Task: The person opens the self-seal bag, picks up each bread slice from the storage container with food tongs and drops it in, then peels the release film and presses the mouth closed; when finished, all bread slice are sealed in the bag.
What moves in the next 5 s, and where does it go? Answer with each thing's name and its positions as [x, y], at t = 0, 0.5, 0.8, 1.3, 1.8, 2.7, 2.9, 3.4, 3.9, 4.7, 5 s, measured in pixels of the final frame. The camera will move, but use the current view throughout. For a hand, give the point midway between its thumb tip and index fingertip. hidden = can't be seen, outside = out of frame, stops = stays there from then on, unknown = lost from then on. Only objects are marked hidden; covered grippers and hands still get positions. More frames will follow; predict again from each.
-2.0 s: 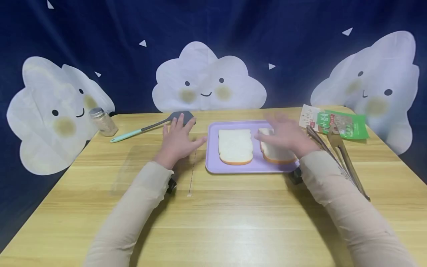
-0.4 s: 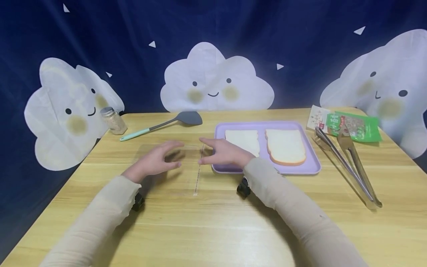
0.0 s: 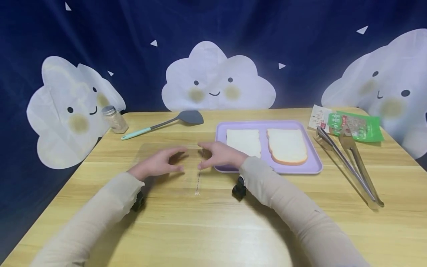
left hand: [185, 160] [187, 163] [187, 163] [184, 165] [179, 168] [170, 154] stops
right hand: [197, 155] [195, 161] [196, 162] [196, 162] [196, 163] [196, 163] [196, 163] [201, 152] [257, 133] [341, 139] [353, 147]

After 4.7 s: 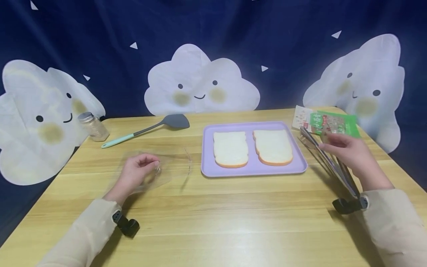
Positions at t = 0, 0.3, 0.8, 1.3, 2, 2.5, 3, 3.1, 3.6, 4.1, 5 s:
metal food tongs: [333, 162] [333, 162] [333, 160] [333, 160] [324, 151] [301, 152] [282, 156] [279, 157] [273, 160] [270, 159] [259, 158]
white bread slice: [231, 149] [231, 149] [231, 149] [231, 149] [231, 149] [231, 149] [231, 149] [231, 149] [231, 149] [231, 149] [221, 149]
right hand: [323, 138] [335, 145] [333, 154] [333, 157] [323, 149] [302, 150] [282, 156] [280, 156] [274, 158] [269, 158] [260, 157]

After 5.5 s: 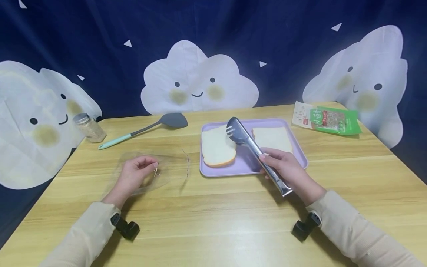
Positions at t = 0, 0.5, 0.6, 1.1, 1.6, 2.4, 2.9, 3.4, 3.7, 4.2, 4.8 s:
metal food tongs: [257, 154] [246, 152] [243, 152] [230, 152] [228, 156] [257, 149] [258, 147] [272, 151] [273, 153] [272, 151] [253, 168]
white bread slice: [219, 146] [217, 143] [215, 143] [213, 139] [211, 140] [233, 133] [236, 136] [243, 132] [242, 132] [238, 131] [209, 151]
right hand: [260, 154] [249, 150] [245, 151] [233, 155] [229, 161] [257, 151] [260, 151] [277, 154] [279, 156] [279, 156] [258, 170]

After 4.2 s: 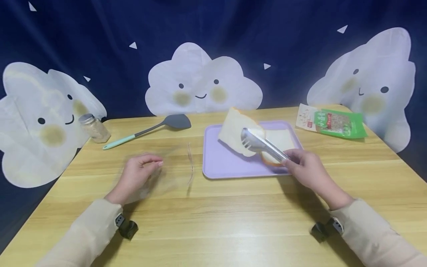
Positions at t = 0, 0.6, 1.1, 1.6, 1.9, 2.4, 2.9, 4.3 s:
metal food tongs: [275, 154] [256, 170] [248, 177] [242, 178] [237, 178] [228, 179] [228, 177] [224, 178]
white bread slice: [241, 133] [212, 153] [201, 169] [193, 175] [189, 173] [181, 176] stops
left hand: [161, 161] [163, 164] [165, 166] [167, 167] [167, 166] [169, 166] [166, 164] [176, 170]
right hand: [282, 159] [261, 173] [252, 180] [245, 180] [241, 180] [232, 181] [231, 180] [228, 181]

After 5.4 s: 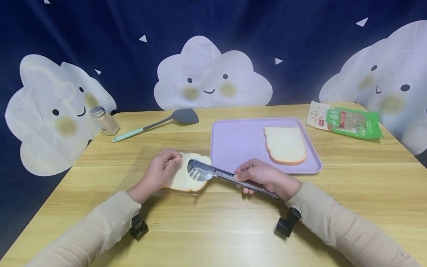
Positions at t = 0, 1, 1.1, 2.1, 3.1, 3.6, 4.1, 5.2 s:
metal food tongs: [230, 177] [224, 175] [224, 174] [220, 174] [217, 171] [215, 171] [214, 174] [210, 177]
white bread slice: [185, 172] [180, 168] [180, 167] [176, 166] [174, 163] [172, 161] [173, 168] [166, 163]
left hand: [179, 161] [176, 160] [176, 160] [177, 160] [175, 160] [177, 161] [171, 156] [182, 160]
right hand: [233, 181] [227, 178] [227, 178] [222, 176] [219, 174] [217, 175] [218, 180] [210, 182]

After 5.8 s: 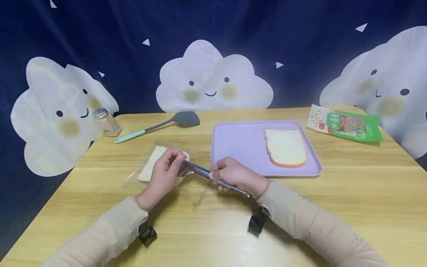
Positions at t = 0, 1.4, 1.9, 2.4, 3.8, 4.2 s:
metal food tongs: [209, 175] [229, 164] [269, 154] [315, 150] hidden [329, 156]
left hand: [182, 158] [171, 145] [179, 151] stops
right hand: [209, 180] [232, 166] [271, 158] [322, 155] unknown

